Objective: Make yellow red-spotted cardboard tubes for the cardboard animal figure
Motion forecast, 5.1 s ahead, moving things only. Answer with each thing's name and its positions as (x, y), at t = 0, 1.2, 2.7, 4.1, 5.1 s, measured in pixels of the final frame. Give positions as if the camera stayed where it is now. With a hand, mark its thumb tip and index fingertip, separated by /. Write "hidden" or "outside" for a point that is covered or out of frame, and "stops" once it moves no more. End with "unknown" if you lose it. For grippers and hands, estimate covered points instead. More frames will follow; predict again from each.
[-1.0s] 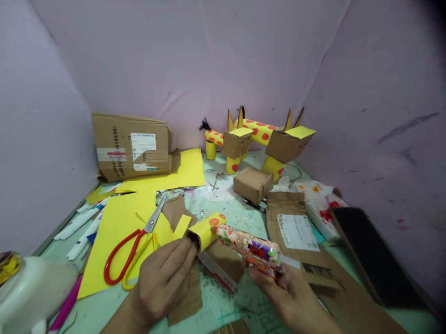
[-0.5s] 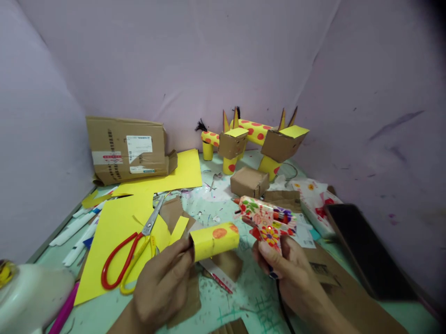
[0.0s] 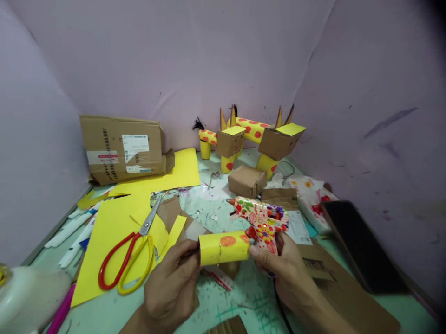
yellow red-spotted cardboard tube: (224, 248) (193, 225) (200, 230) stops
floral-patterned hot glue gun: (261, 218) (239, 255) (242, 254) (237, 260) (237, 262)
left hand: (193, 263)/(205, 260) (180, 238)/(180, 247) (185, 249)/(188, 256) (183, 242)/(183, 249) (185, 236)/(184, 242)
right hand: (249, 246)/(251, 227) (234, 279)/(226, 243) (235, 275)/(223, 247) (243, 278)/(227, 252) (242, 277)/(224, 251)

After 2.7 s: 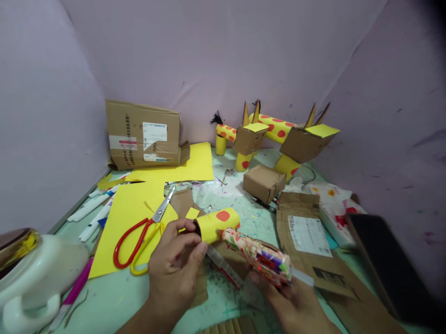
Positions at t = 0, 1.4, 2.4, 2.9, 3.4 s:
floral-patterned hot glue gun: (259, 254) (251, 259) (252, 261) (257, 262) (259, 260)
left hand: (201, 241)/(204, 248) (198, 233)/(198, 241) (201, 228)/(199, 234) (201, 236)/(201, 245) (201, 245)/(206, 250)
right hand: (250, 274)/(239, 245) (256, 278)/(242, 249) (256, 277)/(240, 248) (260, 280)/(250, 244) (260, 277)/(251, 244)

